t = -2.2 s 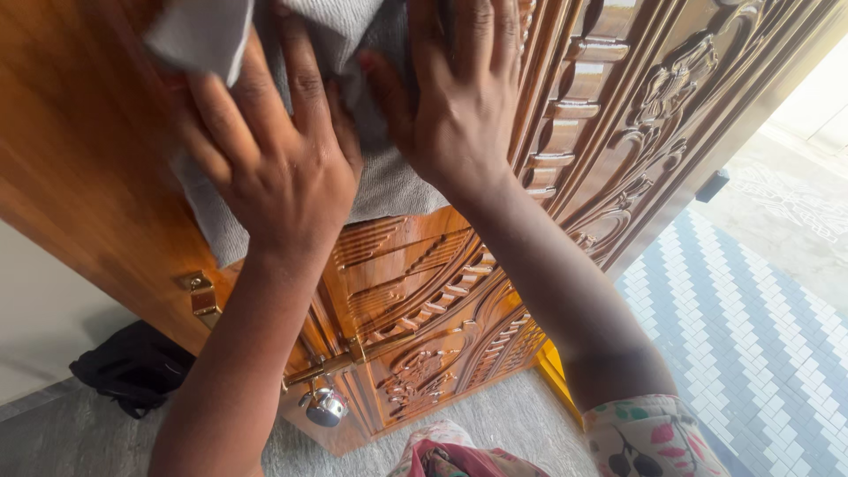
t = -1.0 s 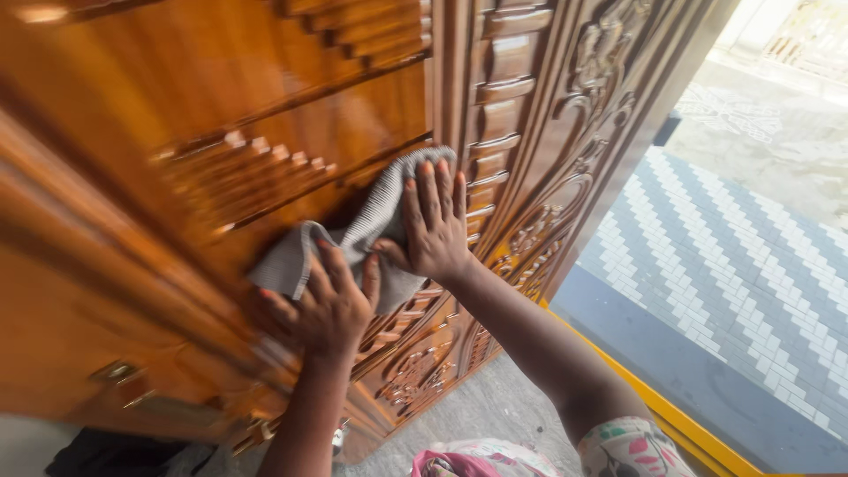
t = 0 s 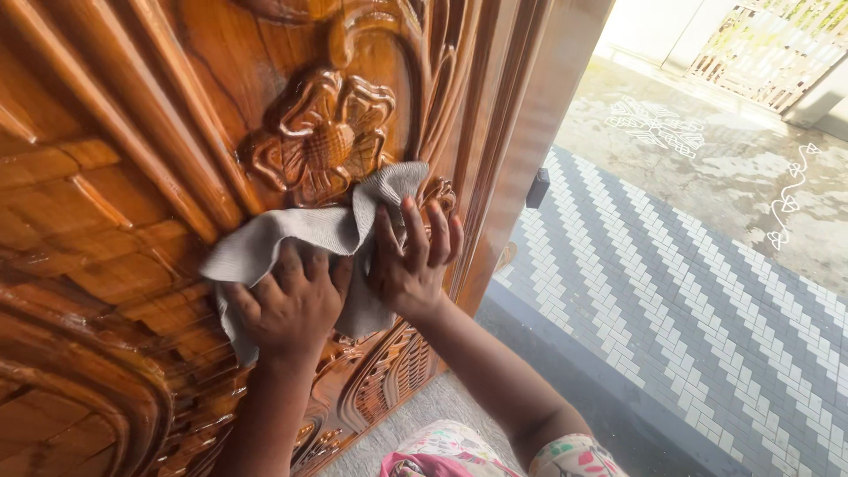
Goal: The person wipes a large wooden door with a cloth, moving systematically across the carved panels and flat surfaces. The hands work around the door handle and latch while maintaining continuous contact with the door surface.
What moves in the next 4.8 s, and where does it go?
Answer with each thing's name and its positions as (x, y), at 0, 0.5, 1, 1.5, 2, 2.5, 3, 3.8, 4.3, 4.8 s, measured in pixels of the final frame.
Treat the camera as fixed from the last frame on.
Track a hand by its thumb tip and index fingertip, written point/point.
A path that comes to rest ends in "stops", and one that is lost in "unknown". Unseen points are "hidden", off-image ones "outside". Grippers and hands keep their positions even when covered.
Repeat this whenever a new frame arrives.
grey cleaning cloth: (338, 252) (331, 258) (212, 288) (222, 326) (297, 232) (403, 153) (421, 247) (428, 272) (442, 153) (466, 87)
left hand: (350, 248)/(301, 227) (326, 267)/(309, 227) (218, 318)/(161, 330) (248, 351)/(167, 358) (318, 246)/(236, 221) (428, 177)/(392, 127) (426, 263)/(409, 242) (434, 282)/(413, 260) (453, 173)/(414, 136) (503, 108)/(480, 45)
right hand: (373, 236)/(380, 206) (340, 265)/(361, 219) (196, 337)/(196, 252) (223, 375)/(212, 310) (311, 263)/(327, 167) (444, 160)/(459, 77) (441, 247)/(447, 203) (431, 278)/(455, 241) (472, 156)/(505, 88) (502, 73)/(530, 3)

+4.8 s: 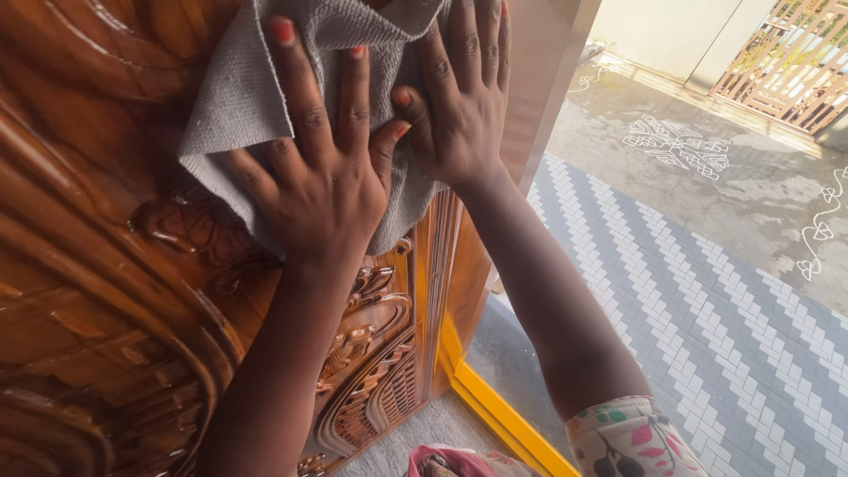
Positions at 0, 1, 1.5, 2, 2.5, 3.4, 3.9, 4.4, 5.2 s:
grey cleaning cloth: (351, 106) (362, 265) (353, 237) (325, 101) (364, 198) (366, 287) (360, 251) (341, 105) (382, 259)
left hand: (394, 130)/(347, 58) (369, 271)/(359, 247) (365, 240)/(346, 212) (358, 123)/(316, 44) (381, 205)/(354, 160) (382, 287)/(372, 260) (370, 251)/(366, 220) (375, 131)/(341, 56) (398, 262)/(375, 229)
right hand: (401, 89)/(429, 9) (380, 268)/(390, 236) (377, 230)/(391, 188) (376, 85)/outside (399, 182)/(416, 116) (386, 279)/(397, 248) (378, 242)/(392, 198) (392, 95)/outside (405, 241)/(421, 194)

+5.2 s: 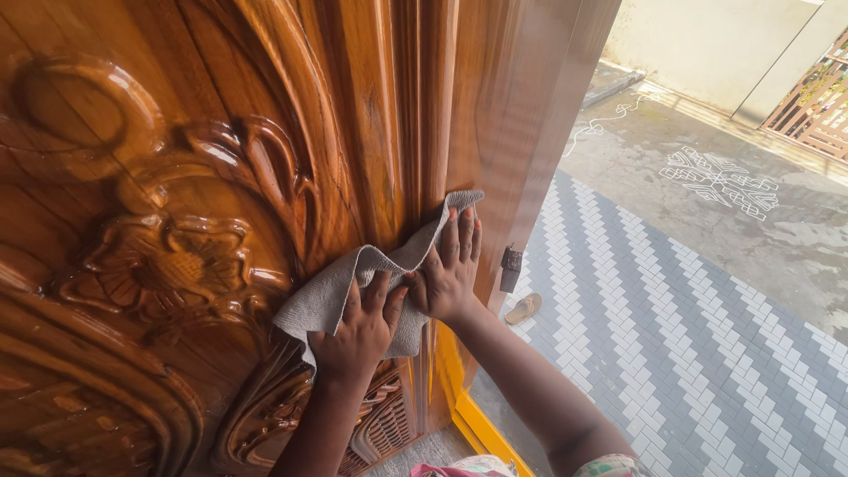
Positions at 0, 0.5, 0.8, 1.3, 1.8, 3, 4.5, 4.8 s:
grey cleaning cloth: (384, 285) (381, 327) (382, 306) (370, 174) (411, 161) (420, 315) (418, 233) (419, 290)
left hand: (402, 289)/(379, 255) (390, 338)/(371, 323) (392, 317)/(379, 292) (388, 179)/(357, 118) (452, 168)/(431, 101) (416, 328)/(423, 303) (441, 240)/(428, 205) (433, 298)/(426, 270)
right hand: (408, 269)/(425, 223) (403, 316)/(413, 284) (398, 305)/(411, 270) (410, 165)/(438, 87) (478, 103)/(522, 35) (430, 309)/(448, 284) (453, 212)/(491, 160) (443, 274)/(469, 238)

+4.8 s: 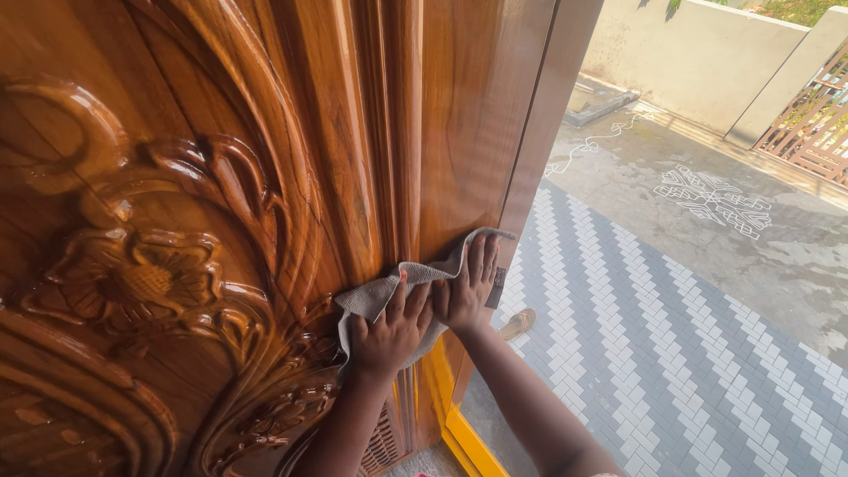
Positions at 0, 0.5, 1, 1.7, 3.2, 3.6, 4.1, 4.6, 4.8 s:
grey cleaning cloth: (417, 294) (407, 333) (401, 310) (355, 184) (358, 360) (337, 302) (251, 183) (277, 278) (288, 311)
left hand: (432, 302)/(425, 274) (414, 347)/(414, 324) (412, 323)/(414, 295) (381, 200)/(345, 135) (364, 372)/(349, 349) (339, 308)/(306, 280) (238, 210)/(127, 175) (266, 305)/(210, 275) (288, 331)/(240, 307)
right hand: (441, 278)/(467, 244) (410, 319)/(426, 287) (412, 301)/(430, 269) (396, 159)/(426, 88) (358, 361)/(380, 316) (349, 309)/(372, 263) (259, 206)/(293, 107) (271, 300)/(288, 232) (293, 327)/(310, 271)

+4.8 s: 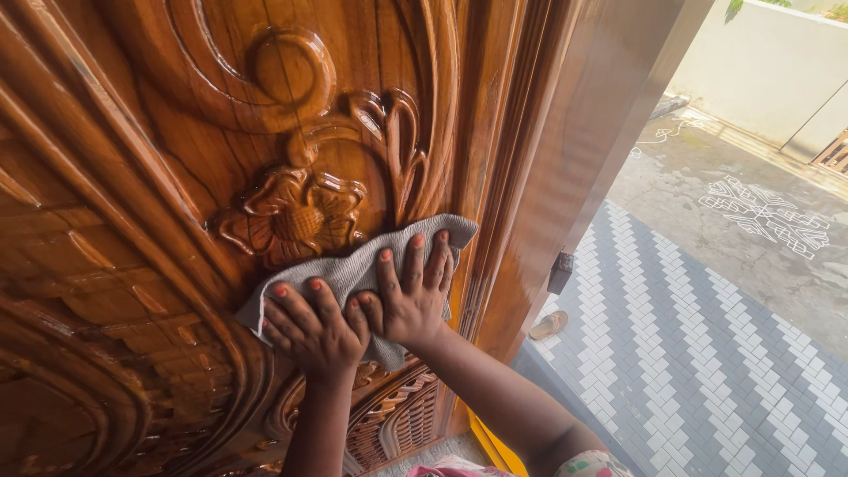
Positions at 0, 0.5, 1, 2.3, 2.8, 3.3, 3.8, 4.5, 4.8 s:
grey cleaning cloth: (358, 282) (367, 338) (374, 355) (221, 206) (304, 309) (331, 361) (293, 336) (142, 223) (175, 310)
left hand: (352, 303)/(313, 275) (363, 345)/(341, 326) (372, 363)/(339, 346) (224, 218)/(111, 173) (302, 318)/(247, 294) (324, 364)/(296, 351) (294, 346)/(230, 334) (137, 243)/(19, 185) (177, 313)/(75, 289)
right hand: (365, 297)/(386, 246) (369, 342)/(381, 312) (383, 363)/(390, 328) (247, 250)/(256, 170) (315, 331)/(321, 286) (333, 379)/(332, 350) (308, 356)/(323, 303) (161, 273)/(187, 158) (199, 339)/(218, 261)

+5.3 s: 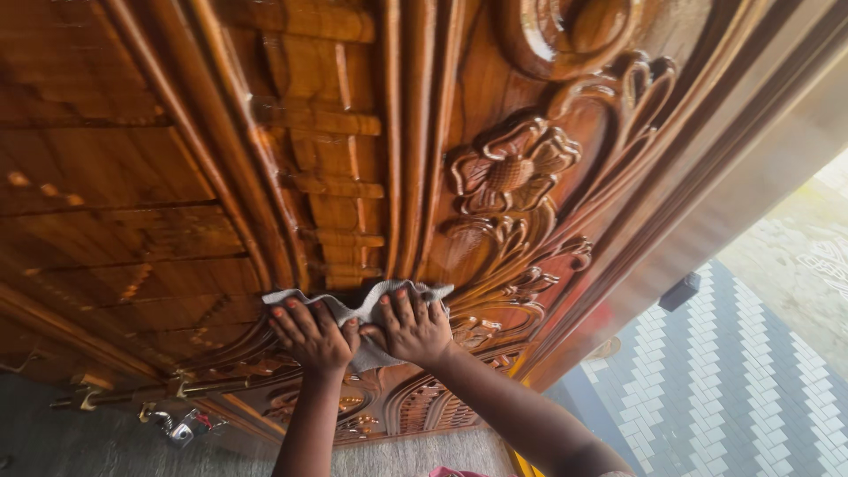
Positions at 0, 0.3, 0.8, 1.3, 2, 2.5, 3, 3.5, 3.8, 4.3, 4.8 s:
grey cleaning cloth: (358, 318) (348, 343) (307, 311) (196, 172) (276, 334) (211, 324) outside outside (172, 338) (238, 367) (20, 299)
left hand: (351, 318)/(313, 299) (340, 346)/(310, 325) (311, 313)/(254, 280) (177, 172)/(29, 82) (274, 329)/(224, 298) (199, 313)/(127, 275) outside outside (153, 332)/(152, 314) (209, 375)/(192, 351) outside
right hand: (363, 331)/(384, 294) (351, 354)/(362, 322) (313, 335)/(339, 286) (213, 197)/(294, 64) (277, 345)/(283, 313) (220, 341)/(230, 282) outside (25, 280)/outside (156, 362)/(142, 311) (252, 395)/(238, 355) (43, 315)/(36, 245)

